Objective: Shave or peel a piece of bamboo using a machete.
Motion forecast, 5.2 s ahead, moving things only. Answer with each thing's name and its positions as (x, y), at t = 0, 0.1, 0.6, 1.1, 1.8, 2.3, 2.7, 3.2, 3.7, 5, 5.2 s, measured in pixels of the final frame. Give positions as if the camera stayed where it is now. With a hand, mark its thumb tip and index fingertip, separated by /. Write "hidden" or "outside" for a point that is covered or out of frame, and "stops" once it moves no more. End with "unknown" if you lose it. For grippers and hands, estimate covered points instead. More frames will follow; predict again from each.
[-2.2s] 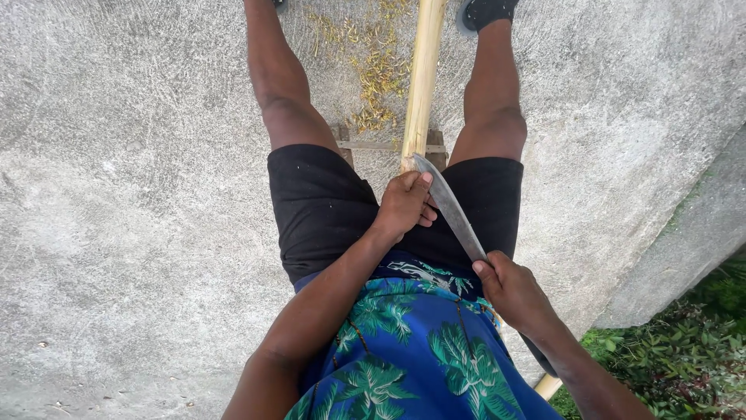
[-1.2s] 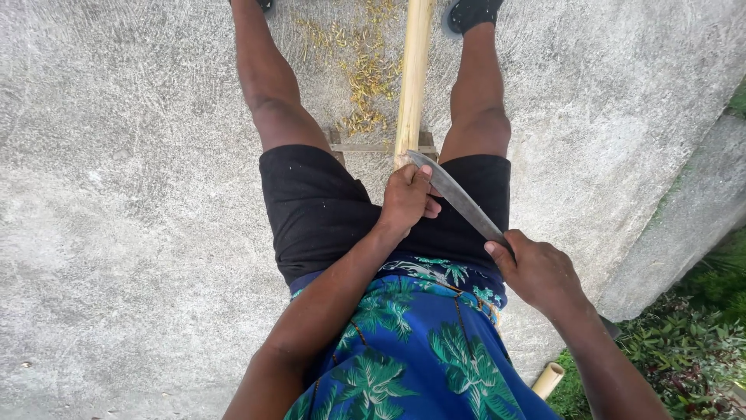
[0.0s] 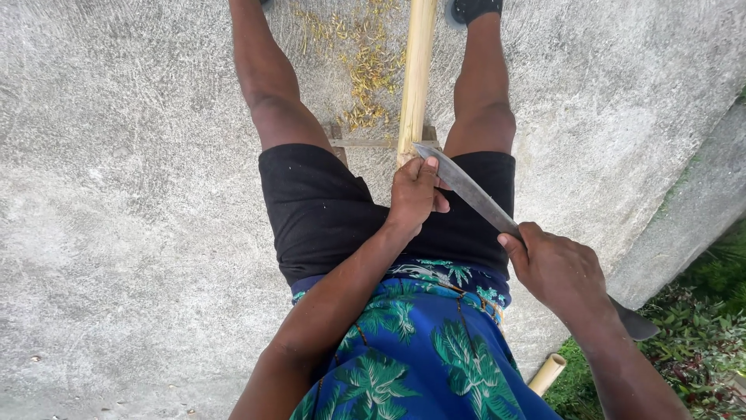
machete with black handle: (508, 228) (513, 228) (514, 224) (520, 235) (517, 222) (523, 238) (510, 233) (516, 241) (490, 188) outside outside
long yellow bamboo pole: (416, 76) (415, 79) (418, 74) (416, 81) (419, 77) (418, 83) (416, 86) (418, 83) (417, 66) outside outside
left hand: (432, 157)/(442, 175) (433, 158)/(442, 175) (435, 146)/(446, 163) (433, 165)/(445, 181) (436, 145)/(446, 164) (432, 169)/(445, 186) (433, 163)/(444, 179) (431, 167)/(443, 184) (424, 124)/(434, 144) outside outside
right hand: (504, 239)/(523, 241) (505, 237)/(527, 243) (506, 234)/(526, 239) (510, 241)/(533, 247) (507, 232)/(526, 235) (511, 245)/(536, 254) (502, 243)/(520, 243) (505, 246)/(525, 252) (486, 198)/(502, 191) outside outside

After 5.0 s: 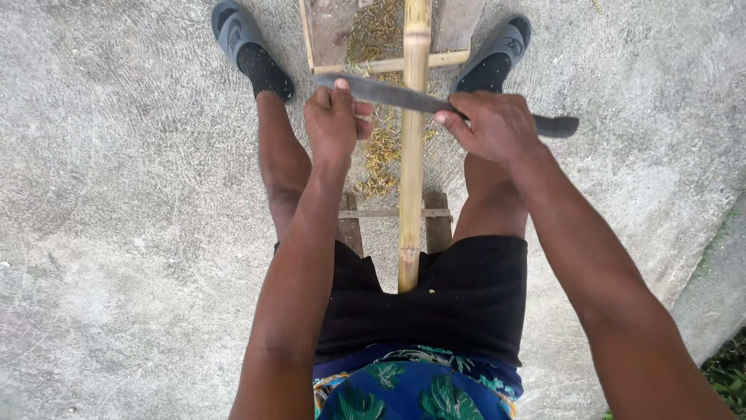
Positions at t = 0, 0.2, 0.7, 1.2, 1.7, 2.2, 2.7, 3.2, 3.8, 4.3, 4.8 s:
machete with black handle: (443, 107) (438, 52) (462, 4) outside outside (415, 99) (419, 154) (415, 169) (415, 154) (408, 162) (413, 125)
long yellow bamboo pole: (414, 99) (414, 99) (400, 70) (395, 57) (416, 114) (408, 103) (410, 107) (415, 98) stops
left hand: (340, 81)/(352, 99) (326, 27)/(344, 44) (419, 107)/(392, 104) (410, 114)/(386, 112) (423, 237)/(426, 231) (425, 186)/(407, 182) (421, 199)/(400, 187) (360, 152)/(342, 159) (351, 145)/(341, 145) (342, 152)/(333, 156) (347, 134)/(340, 130)
right hand: (436, 117)/(455, 115) (428, 65)/(453, 65) (467, 67)/(482, 63) (496, 36)/(495, 58) (481, 46)/(471, 59) (429, 123)/(436, 120) (420, 167)/(433, 152) (452, 157)/(470, 166) (451, 156)/(461, 156) (444, 161)/(459, 166) (451, 146)/(454, 142)

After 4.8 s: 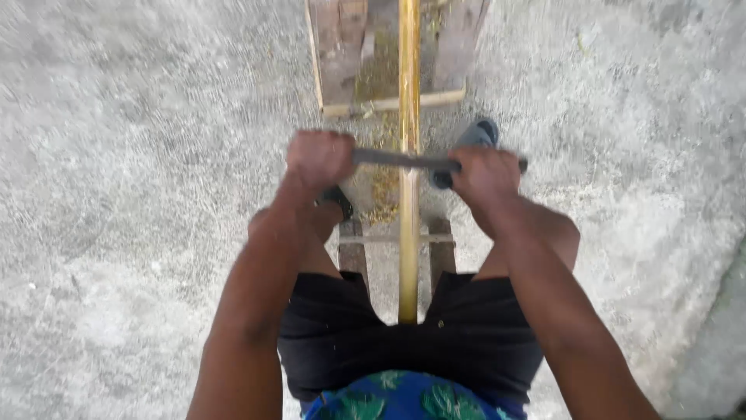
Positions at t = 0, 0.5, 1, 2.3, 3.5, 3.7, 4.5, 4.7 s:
machete with black handle: (414, 162) (408, 199) (410, 197) (408, 175) (400, 179) (402, 176) (400, 170) (402, 167)
left hand: (351, 174)/(344, 171) (340, 174)/(329, 181) (347, 194)/(339, 197) (345, 166)/(335, 173) (342, 157)/(331, 162) (343, 155)/(337, 159) (344, 156)/(342, 137) (417, 226)/(379, 201)
right hand: (453, 180)/(456, 175) (447, 199)/(453, 198) (451, 200)/(452, 190) (449, 175)/(453, 182) (436, 185)/(444, 188) (437, 183)/(445, 187) (441, 183)/(440, 175) (439, 186)/(447, 189)

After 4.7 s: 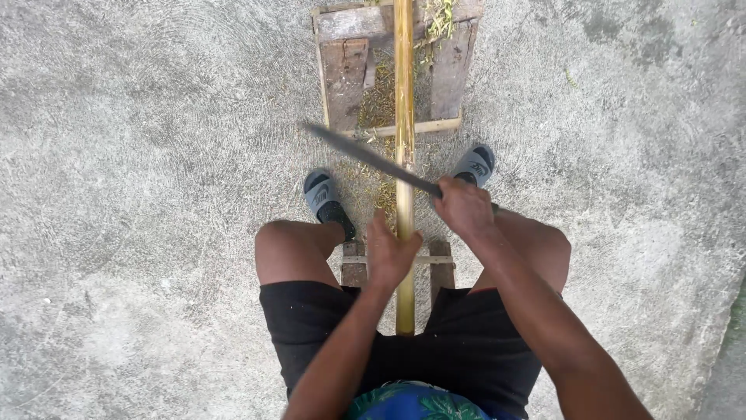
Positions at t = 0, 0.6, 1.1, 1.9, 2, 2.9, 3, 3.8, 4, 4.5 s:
machete with black handle: (403, 175) (391, 182) (384, 171) (392, 146) (393, 130) (407, 66) (396, 112) (394, 131) (398, 76) (390, 124)
left hand: (415, 228)/(380, 204) (419, 221)/(405, 223) stops
right hand: (438, 194)/(445, 197) (435, 181)/(435, 180) (426, 168)/(428, 170) (421, 171)/(438, 164) (428, 149)/(441, 155) (437, 89)/(455, 99) (433, 123)/(448, 134) (429, 128)/(446, 135) (421, 99)/(441, 103) (424, 120)/(442, 126)

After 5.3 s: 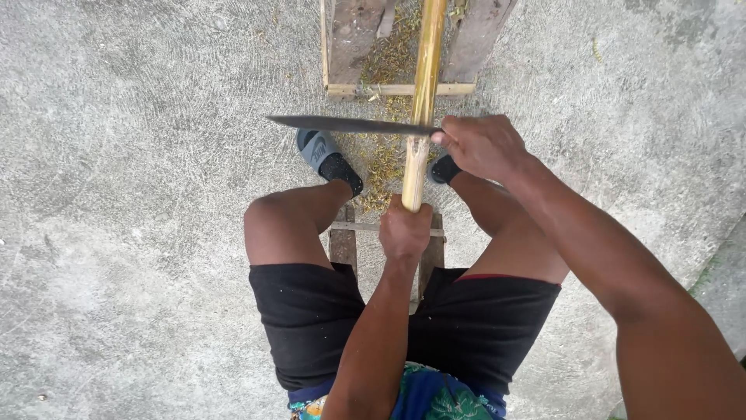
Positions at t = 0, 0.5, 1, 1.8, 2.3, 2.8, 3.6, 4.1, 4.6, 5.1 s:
machete with black handle: (396, 128) (450, 52) (408, 118) (435, 82) (497, 198) (537, 252) (531, 246) (530, 250) (521, 247) (506, 249)
long yellow bamboo pole: (421, 117) (420, 125) (422, 118) (423, 124) (427, 120) (440, 127) (439, 132) (442, 134) (438, 132) (437, 130)
left hand: (427, 207)/(410, 206) (427, 210)/(412, 210) (427, 206)/(410, 207) (428, 211)/(412, 210) (438, 204)/(418, 209) (451, 147)/(447, 140) (456, 145)/(448, 145) (450, 151)/(446, 132) (449, 148)/(447, 137) (446, 144)/(444, 138)
right hand: (441, 118)/(461, 128) (458, 89)/(473, 104) (442, 146)/(455, 149) (481, 99)/(490, 118) (521, 236)/(540, 226) (555, 286)/(564, 286) (547, 281)/(564, 282) (553, 289)/(568, 289) (540, 286)/(557, 288) (520, 289)/(533, 295)

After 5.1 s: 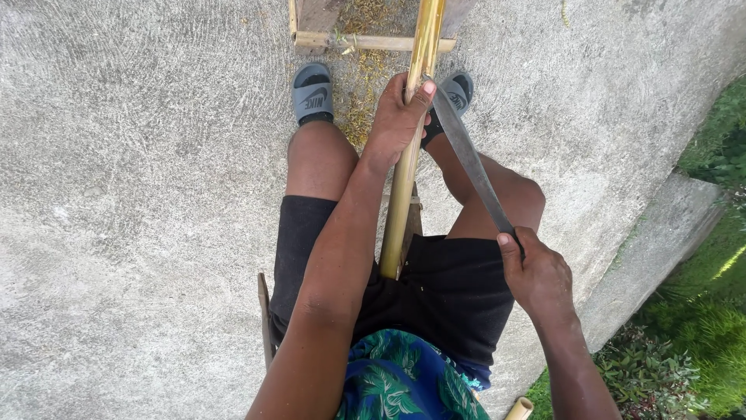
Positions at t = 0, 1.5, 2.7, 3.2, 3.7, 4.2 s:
machete with black handle: (490, 198) (480, 209) (481, 225) (478, 222) (467, 211) (465, 196)
long yellow bamboo pole: (423, 70) (423, 77) (427, 87) (426, 85) (427, 77) (427, 89)
left hand: (435, 85)/(427, 82) (435, 87)/(429, 84) (433, 102)/(423, 85) (433, 101)/(423, 84) (434, 86)/(427, 80) (428, 67)/(426, 64)
right hand: (502, 237)/(510, 244) (489, 247)/(499, 250) (493, 264)/(501, 271) (487, 266)/(493, 274) (472, 254)/(480, 258) (467, 235)/(476, 236)

